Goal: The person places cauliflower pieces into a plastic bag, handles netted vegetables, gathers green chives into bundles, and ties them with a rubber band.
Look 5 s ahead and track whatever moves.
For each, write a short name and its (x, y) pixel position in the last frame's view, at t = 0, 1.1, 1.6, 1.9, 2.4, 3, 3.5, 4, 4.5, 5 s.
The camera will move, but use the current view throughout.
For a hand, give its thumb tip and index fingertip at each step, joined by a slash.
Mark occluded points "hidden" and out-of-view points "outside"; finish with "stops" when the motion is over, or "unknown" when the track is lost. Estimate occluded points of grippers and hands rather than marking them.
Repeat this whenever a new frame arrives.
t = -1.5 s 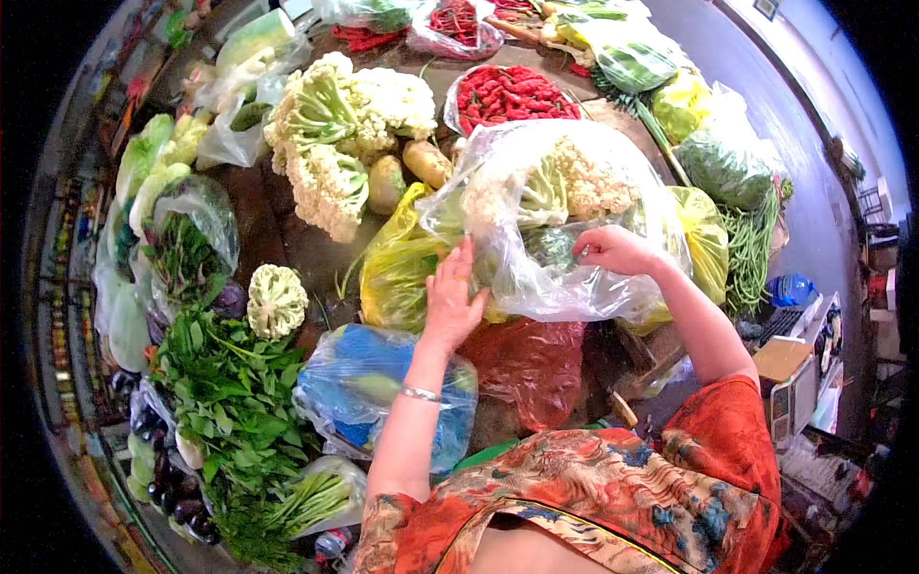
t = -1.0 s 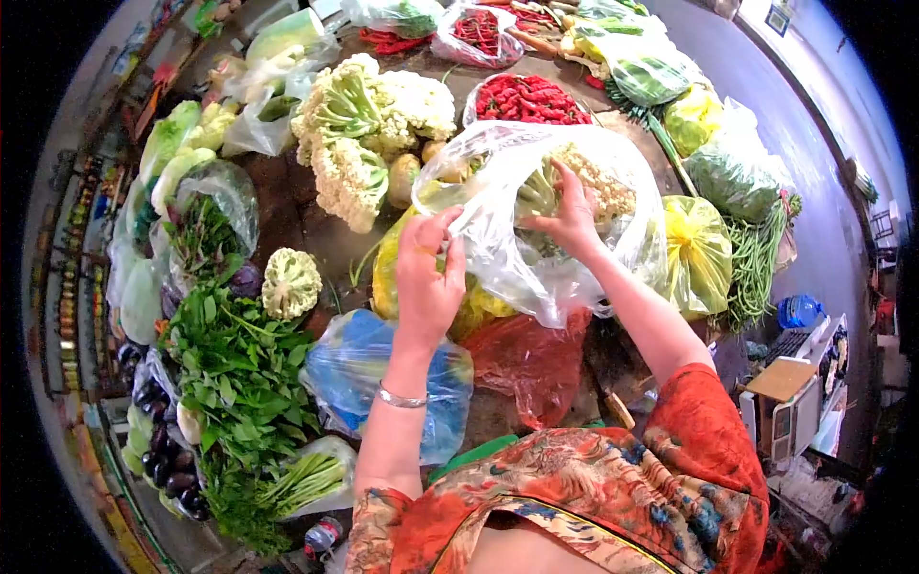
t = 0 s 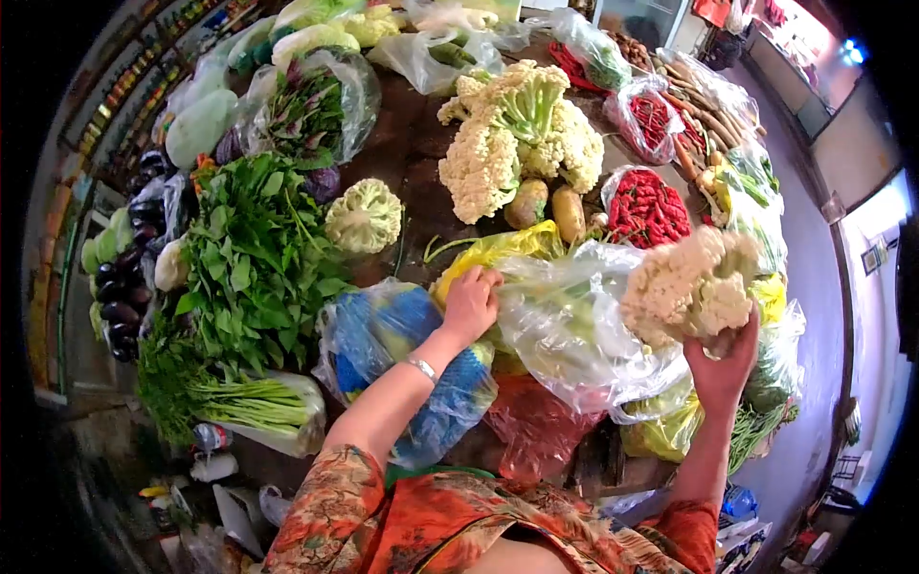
large clear plastic bag: (589, 324) (582, 316) (594, 317) (594, 318) (596, 323) (599, 351) (556, 329) (511, 319) (508, 323) (516, 321)
cauliflower head with green stalk: (692, 287) (399, 111) (399, 111) (399, 111) (399, 111) (399, 111) (399, 111) (408, 112) (399, 123) (450, 86)
cream cauliflower head: (664, 315) (664, 315) (664, 315) (664, 315) (662, 317) (689, 349) (624, 334) (587, 354) (591, 357) (567, 337)
left hand: (491, 291)/(498, 283) (492, 288)/(496, 277) (489, 287)/(497, 278) (489, 286)/(495, 277) (491, 288)/(499, 278) (495, 297)/(505, 291) (436, 261)/(445, 254) (408, 110)/(392, 68) (396, 121)/(389, 99) (397, 51)/(403, 42)
right hand: (693, 332)/(735, 295) (574, 204)/(571, 189) (635, 340)/(632, 334) (663, 304)/(669, 274) (663, 317)/(676, 270) (686, 368)/(709, 333) (620, 340)/(642, 296) (593, 360)/(622, 318) (593, 365)/(619, 324) (591, 356)/(629, 310)

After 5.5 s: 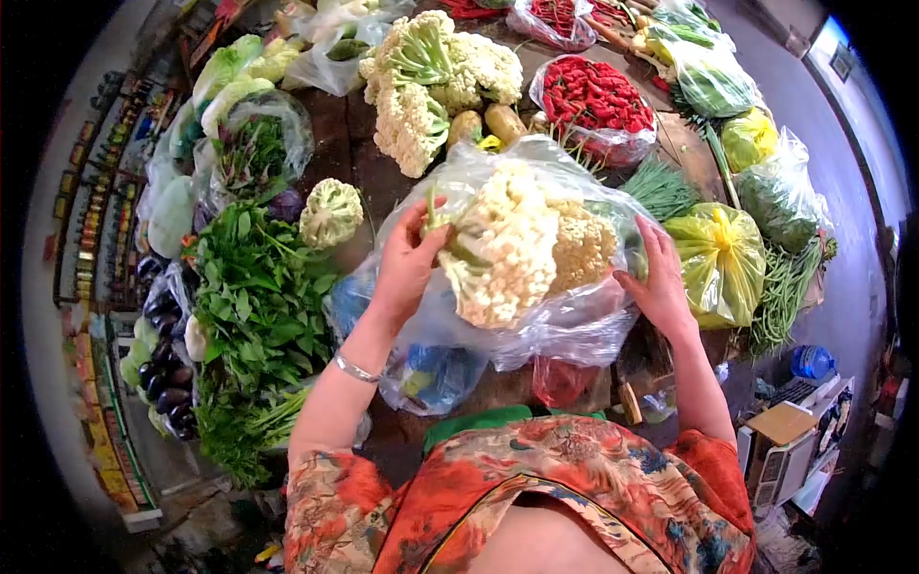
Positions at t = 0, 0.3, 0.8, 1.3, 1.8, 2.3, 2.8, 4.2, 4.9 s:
large clear plastic bag: (517, 258) (514, 274) (511, 304) (486, 344) (523, 445) (667, 124) outside hidden hidden
cauliflower head with green stalk: (495, 247) (486, 289) (487, 294) (519, 388) (500, 388) (673, 182) outside hidden hidden
cream cauliflower head: (579, 247) (571, 257) (571, 257) (544, 345) (555, 354) (728, 174) hidden hidden hidden
yellow bag of leafy herbs: (468, 184) (468, 184) (468, 184) (468, 184) (468, 184) (468, 184) (468, 184) (502, 249) (501, 235)
left hand: (448, 228)/(446, 200) (433, 279)/(403, 243) (420, 292)/(393, 267) (490, 431)/(494, 435) (405, 370)/(397, 345) (418, 353)/(410, 333) (418, 352)/(409, 332) (425, 385)/(414, 352) (428, 381)/(415, 345)
right hand: (622, 273)/(642, 215) (590, 330)/(599, 267) (560, 409)/(552, 400) (519, 345)/(474, 283) (742, 312)/(728, 310) outside outside (580, 323)/(569, 309) (546, 278)/(527, 205)

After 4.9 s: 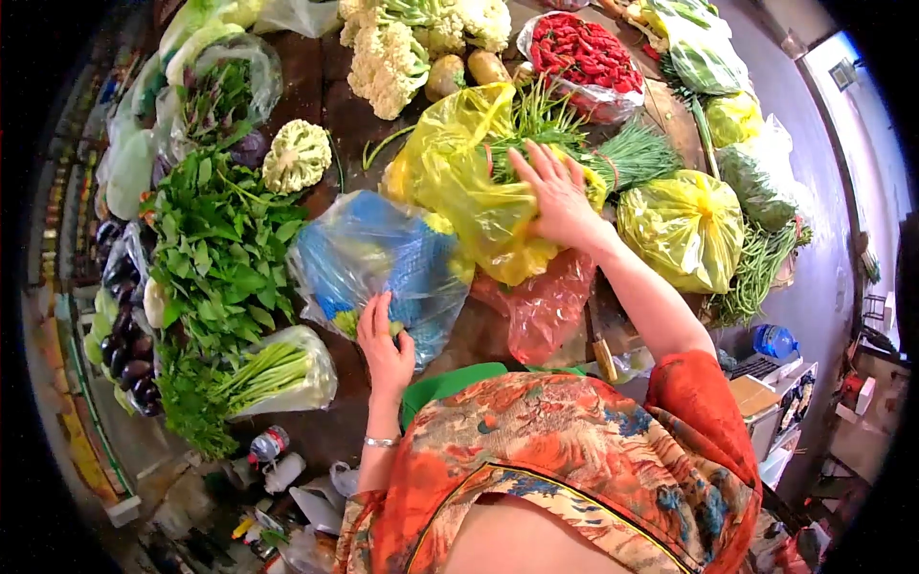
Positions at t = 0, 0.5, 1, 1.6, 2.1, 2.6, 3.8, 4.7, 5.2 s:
yellow bag of leafy herbs: (481, 179) (474, 169) (569, 277) (561, 279) stops
small pale cabbage: hidden hidden (408, 176) (408, 176) (444, 191) (474, 209) stops
bunch of pale green garlic shoots: (543, 112) (543, 112) (543, 112) (543, 112) (543, 112) (522, 130) (315, 275) (142, 408) (183, 334)
left hand: (399, 334)/(386, 294) (400, 333)/(386, 293) (398, 332)/(384, 293) (401, 333)/(386, 292) (401, 331)/(386, 290) (402, 326)/(389, 287) (439, 360)/(343, 293) (153, 385)/(142, 381) (209, 319)/(193, 315)
right hand: (527, 226)/(513, 149) (488, 170)/(479, 131) (592, 274)/(559, 255) (467, 179)/(423, 132) (446, 204)/(462, 184) (495, 187)/(512, 129) (403, 303)/(403, 201) (418, 359)/(403, 338) (427, 357)/(418, 333)

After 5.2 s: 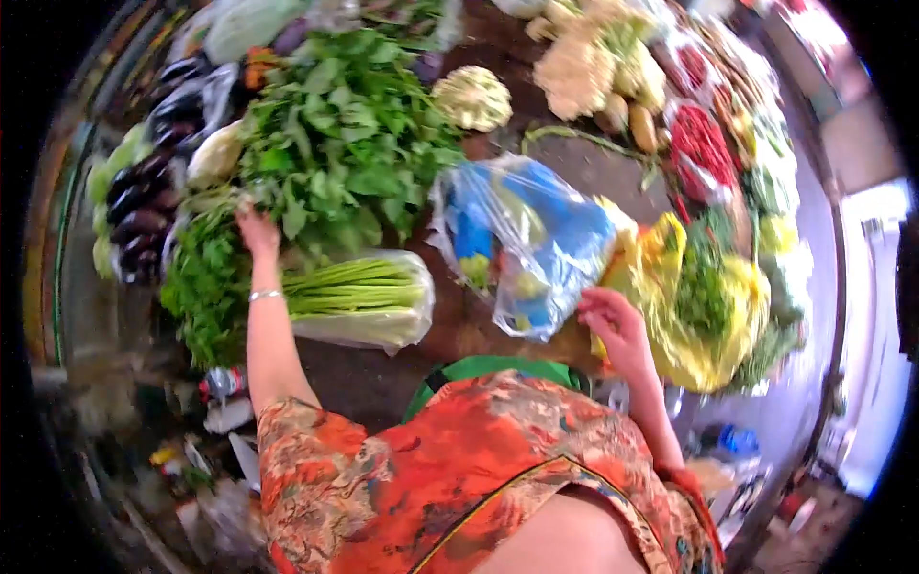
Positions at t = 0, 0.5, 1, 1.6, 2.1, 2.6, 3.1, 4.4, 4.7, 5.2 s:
clear bag of blue-netted zucchini: (524, 241) (524, 241) (522, 242) (543, 231) (555, 220) (608, 171) (615, 159) (599, 152) stops
thick zucchini in blue netting: hidden (548, 294) (556, 301) (581, 277) (589, 246) (634, 184) (651, 185) (621, 133) (605, 136) (609, 129)
slim zucchini in blue netting: (472, 241) (472, 241) (477, 234) (498, 224) (522, 243) (584, 189) (600, 157) (596, 187) (615, 187) (621, 170)
zucchini in blue netting: hidden hidden (535, 269) (543, 240) (533, 209) (595, 151) (593, 131) (610, 136) stops
left hand: (265, 209)/(248, 196) (263, 210)/(245, 180) (469, 260)/(456, 212) (546, 261)/(547, 216) (512, 218)/(529, 177) (570, 151)/(590, 122) (586, 124)/(598, 101) (566, 181)/(585, 170) (584, 188)/(608, 173) (602, 187)/(613, 160)
right hand: (589, 318)/(586, 294) (536, 313)/(560, 252) (599, 243)/(590, 251) (629, 230)/(625, 236) (636, 178)/(640, 188) (682, 132)/(681, 134) (657, 155)/(651, 141) (623, 161)/(631, 130) (605, 163)/(609, 128) (620, 157)/(619, 125)

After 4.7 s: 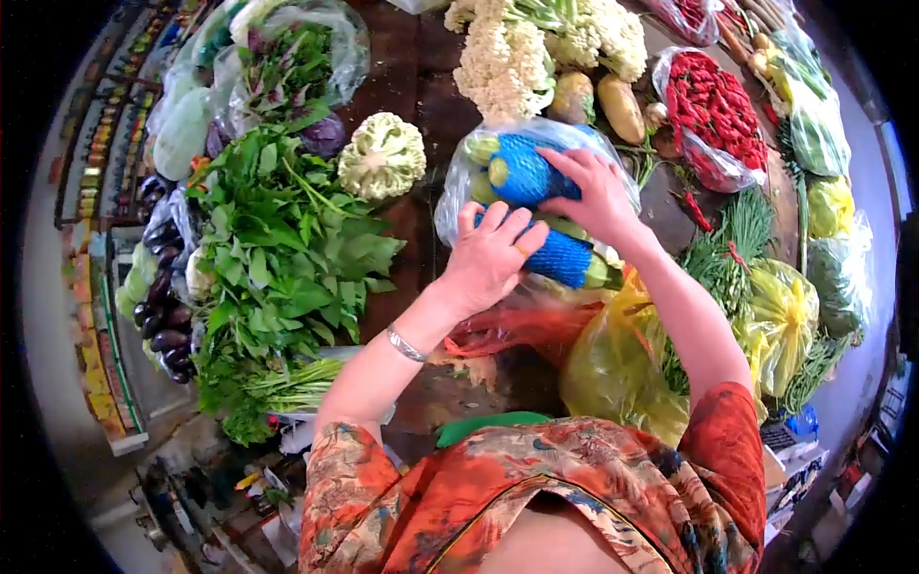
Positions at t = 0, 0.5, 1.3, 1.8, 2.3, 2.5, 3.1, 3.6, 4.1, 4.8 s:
thick zucchini in blue netting: (531, 175) (533, 161) (535, 163) (538, 166) (552, 165) (556, 165) (552, 145) (547, 114) (554, 162) (548, 157)
slim zucchini in blue netting: (553, 254) (562, 221) (521, 215) (538, 218) (552, 214) (552, 208) (558, 187) (550, 203) stops
left hand: (515, 258)/(544, 231) (549, 241)/(556, 202) (502, 237)/(494, 188) (541, 232)/(546, 230) (517, 225)/(551, 155) (527, 230)/(549, 148) (528, 217)/(537, 136) (539, 221)/(501, 142) (545, 225)/(511, 154) (524, 286)/(527, 241)
right hand: (549, 205)/(545, 151) (571, 189)/(561, 141) (588, 197)/(575, 154) (588, 185)/(588, 155) (620, 192)/(618, 162) (640, 189)/(634, 170) (618, 174)/(632, 152) (556, 106)/(579, 50) (504, 140)/(487, 117) (648, 319)/(655, 276)

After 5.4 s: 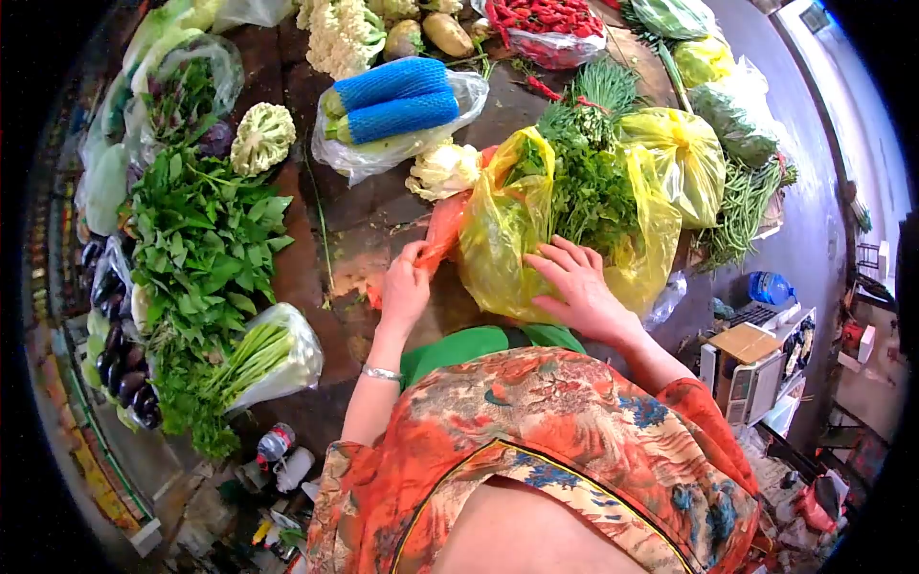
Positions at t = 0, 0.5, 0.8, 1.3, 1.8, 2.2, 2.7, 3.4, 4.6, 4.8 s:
yellow bag of leafy herbs: (553, 222) (527, 244) (510, 256) (503, 251) (572, 219) (568, 211) (530, 257) (487, 278) stops
red plastic bag: (438, 237) (397, 277) (374, 279) (402, 274) (457, 229) (463, 226) (427, 270) (356, 322) stops
bundle of chives with red band: (596, 100) (596, 100) (596, 100) (596, 100) (596, 100) (603, 87) (652, 39) (376, 295) (389, 275) (367, 258)
left hand: (416, 267)/(424, 245) (351, 294)/(364, 286) (359, 290)/(355, 264) (470, 317)/(444, 245) (511, 269)/(511, 203) (518, 258)/(518, 188) (498, 297)/(485, 245) (386, 339)/(367, 311) (339, 303)/(368, 300) (319, 335)/(347, 298)
right hand: (541, 300)/(532, 257) (541, 317)/(539, 266) (566, 287)/(591, 239) (523, 270)/(555, 237) (642, 170)/(649, 145) (603, 126)/(569, 103) (678, 50)/outside (454, 284)/(422, 250) (390, 346)/(395, 311) (384, 337)/(392, 295)

